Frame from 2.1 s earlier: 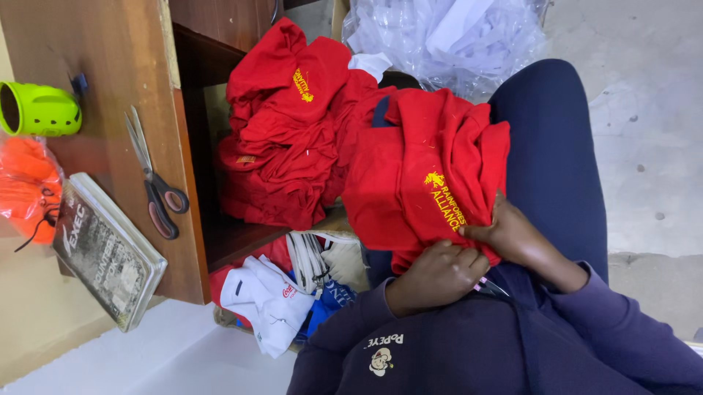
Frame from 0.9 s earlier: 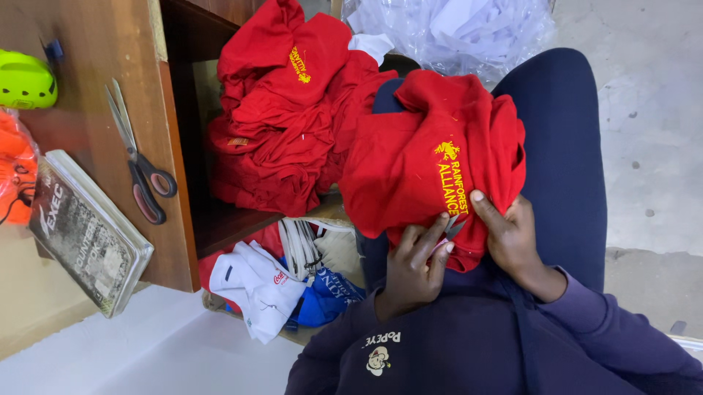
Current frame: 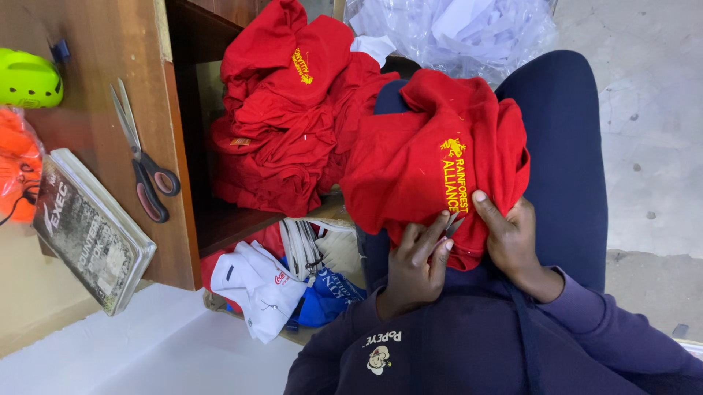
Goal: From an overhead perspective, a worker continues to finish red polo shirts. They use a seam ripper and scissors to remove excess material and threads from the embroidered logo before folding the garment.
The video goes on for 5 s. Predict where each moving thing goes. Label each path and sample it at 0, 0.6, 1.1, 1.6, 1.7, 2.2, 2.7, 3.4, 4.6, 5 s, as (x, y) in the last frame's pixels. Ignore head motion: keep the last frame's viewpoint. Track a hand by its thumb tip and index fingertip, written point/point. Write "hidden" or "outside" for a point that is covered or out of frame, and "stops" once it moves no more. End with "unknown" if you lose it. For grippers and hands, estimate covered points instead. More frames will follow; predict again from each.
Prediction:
pink thread snips: (448, 232) (446, 229) (444, 228) (443, 228) (443, 227) (444, 224) (441, 223) (436, 223) (438, 224) (416, 231)
left hand: (448, 243)/(449, 215) (446, 239)/(445, 212) (445, 239)/(442, 213) (445, 239)/(442, 211) (445, 239)/(442, 211) (443, 233)/(443, 207) (435, 230)/(443, 206) (436, 228)/(435, 207) (436, 231)/(439, 208) (438, 240)/(438, 206)
right hand: (482, 197)/(479, 197) (477, 197)/(475, 194) (473, 196)/(475, 185) (473, 195)/(473, 181) (474, 198)/(474, 186) (470, 193)/(469, 178) (470, 192)/(470, 175) (470, 195)/(470, 179) (466, 196)/(464, 186) (457, 208)/(457, 191)

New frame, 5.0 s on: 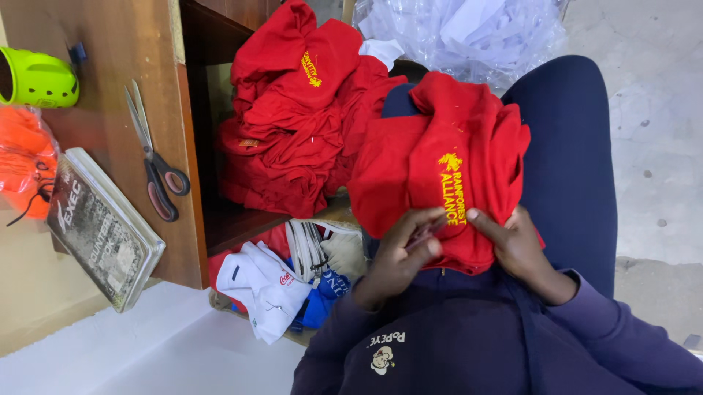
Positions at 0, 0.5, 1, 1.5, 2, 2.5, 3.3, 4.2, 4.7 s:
pink thread snips: (423, 234) (376, 173) (452, 239) (444, 215) (435, 190) (425, 186) (426, 182) (322, 172) (333, 175)
left hand: (445, 243)/(445, 209) (391, 160)/(383, 141) (446, 233)/(466, 224) (391, 180)/(393, 159) (438, 201)/(438, 177) (435, 195)/(441, 173) (436, 191)/(441, 172) (344, 153)/(345, 156) (358, 160)/(359, 162)
right hand: (464, 211)/(465, 195) (456, 244)/(451, 210) (467, 214)/(459, 202) (460, 203)/(457, 177) (456, 206)/(458, 177) (456, 208)/(460, 176) (457, 205)/(461, 176) (468, 230)/(452, 193) (479, 208)/(473, 222)

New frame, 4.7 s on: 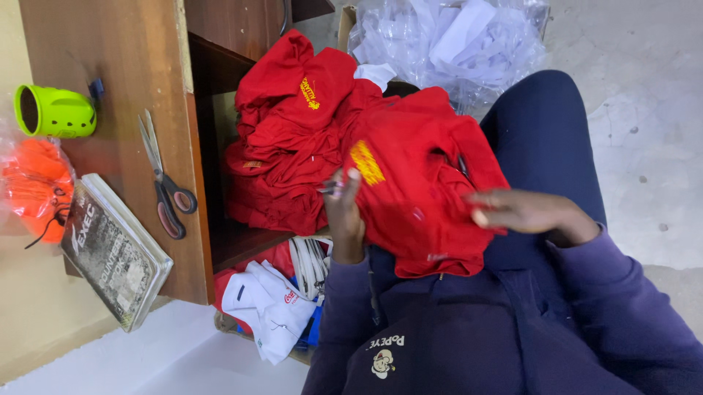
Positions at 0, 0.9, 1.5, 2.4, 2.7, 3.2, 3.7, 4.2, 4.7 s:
red polo shirt: (423, 181) (429, 180) (429, 191) (388, 191) (418, 167) (415, 223) (385, 163) (422, 180) (419, 183)
pink thread snips: (333, 189) (429, 223) (427, 238) (449, 245) (456, 247) (396, 183) (421, 202) (187, 243) (180, 270)
large white backing piece: hidden hidden hidden (451, 162) (495, 155) (452, 152) (456, 150) (483, 141) (486, 147)
left hand: (356, 173)/(357, 175) (440, 219)/(412, 191) (439, 264)/(456, 251) (452, 251)/(455, 238) (447, 251)/(450, 245) (426, 189)/(411, 171) (444, 198)/(443, 197) (193, 247)/(186, 238) (174, 197)/(164, 206)
right hand: (471, 212)/(467, 227) (461, 210)/(451, 211) (446, 208)/(437, 216) (468, 152)/(477, 159) (528, 112)/(527, 104) (449, 155)/(466, 95) (438, 252)/(443, 189) (485, 186)/(500, 198) (491, 194)/(501, 206)

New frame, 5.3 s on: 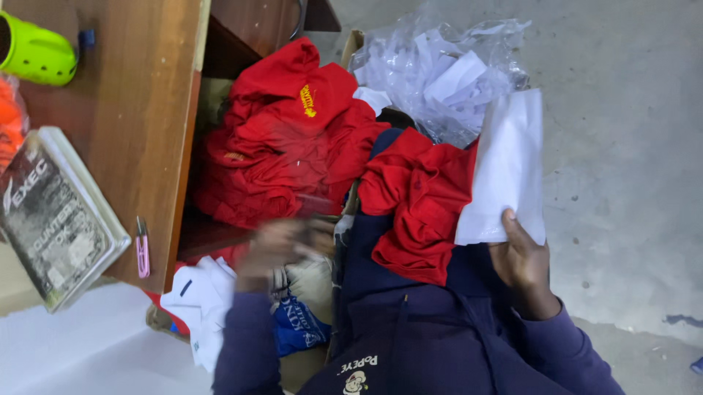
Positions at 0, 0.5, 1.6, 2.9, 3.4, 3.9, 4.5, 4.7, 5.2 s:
red polo shirt: (420, 203) (428, 199) (428, 196) (409, 187) (411, 220) (447, 189) (422, 202) (425, 212) (462, 204)
large black-handled scissors: (308, 214) (415, 287) (454, 251) (444, 214) (456, 99) (384, 122) (340, 133) (328, 146) (383, 229)
large white backing piece: (507, 170) (527, 167) (525, 200) (491, 208) (482, 189) (471, 94) (454, 90) stops
white backing strip: hidden hidden hidden hidden (443, 199) (438, 204) (429, 179) (424, 178) (457, 218)
left hand: (289, 243)/(323, 230) (391, 322)/(383, 309) (449, 295)/(434, 286) (452, 249)/(442, 256) (464, 142)/(447, 115) (422, 161)/(414, 148) (386, 148)/(376, 146) (378, 157)/(368, 169) (434, 269)/(438, 250)
right hand: (500, 228)/(509, 205) (519, 208)/(519, 189) (485, 251)/(487, 232) (456, 259)/(452, 257) (470, 234)/(461, 219) (490, 138)/(483, 121) (489, 153)/(469, 153) (489, 226)/(496, 203) (501, 163)/(499, 158)

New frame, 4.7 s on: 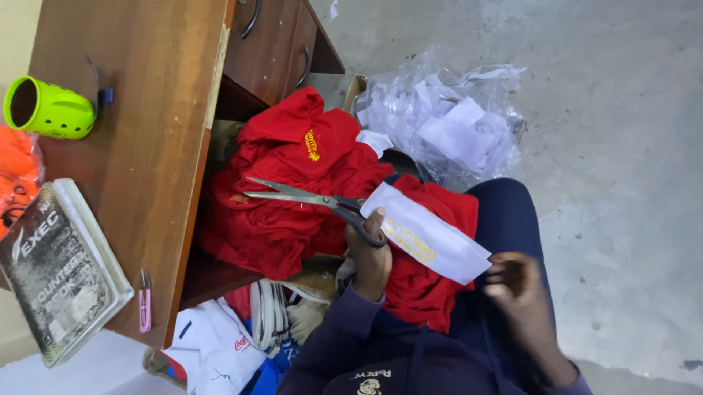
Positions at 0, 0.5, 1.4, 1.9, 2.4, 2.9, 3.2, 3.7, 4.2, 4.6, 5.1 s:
red polo shirt: (428, 269) (465, 269) (441, 248) (438, 247) (428, 243) (431, 243) (435, 242) (435, 244) (434, 242) stops
large black-handled scissors: (332, 203) (387, 290) (407, 265) (420, 309) (435, 288) (424, 294) (401, 300) (390, 314) (395, 323) (399, 316) (403, 321)
white backing strip: (426, 233) (461, 287) (455, 234) (509, 236) (492, 244) (494, 260) (484, 273) (500, 278) (497, 280) (495, 281) (492, 288)
left hand: (381, 213)/(371, 224) (440, 335)/(443, 313) (427, 307)/(416, 293) (402, 347)/(400, 335) (418, 326)/(415, 309) (401, 323)/(394, 316) (358, 321)/(361, 311) (358, 345)/(355, 335) (361, 351)/(355, 339) (368, 349)/(363, 336) (371, 352)/(367, 339)
right hand: (493, 284)/(499, 257) (503, 238)/(500, 233) (429, 277)/(434, 267) (501, 257)/(501, 274) (479, 277)/(467, 277) (472, 287)/(464, 283) (506, 268)/(470, 279) (471, 288)/(485, 309) (467, 300)/(479, 320) (467, 307)/(460, 309) (457, 314)/(456, 310)

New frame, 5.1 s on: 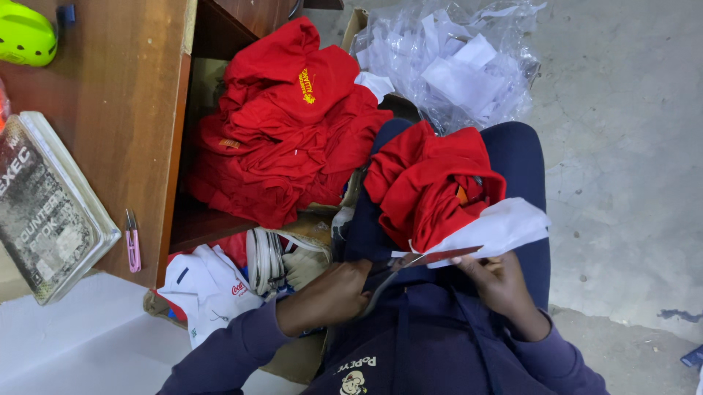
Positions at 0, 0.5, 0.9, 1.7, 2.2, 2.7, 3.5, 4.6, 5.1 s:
red polo shirt: (431, 184) (435, 187) (435, 188) (437, 188) (442, 190) (447, 191) (449, 193) (448, 187) (445, 183)
large black-handled scissors: (400, 264) (409, 266) (413, 262) (396, 254) (389, 236) (415, 239) (426, 261) (409, 272) (425, 252)
white backing strip: (494, 232) (485, 255) (485, 256) (491, 256) (537, 216) (522, 237) hidden (491, 253) (468, 262)
left hand: (366, 293)/(363, 281) (377, 295)/(373, 283) (379, 287)/(376, 274) (365, 276)/(361, 267) (377, 276)/(371, 267) (399, 284)/(398, 277) (405, 300)/(399, 290) (390, 305)/(382, 294) (412, 290)/(404, 279)
right hand: (456, 257)/(455, 253) (439, 279)/(433, 271) (439, 280)/(432, 272) (476, 270)/(478, 255) (543, 223)/(569, 264) (541, 219)/(526, 205) (509, 233)/(508, 228) (509, 212)/(506, 217) (477, 224)/(475, 234)

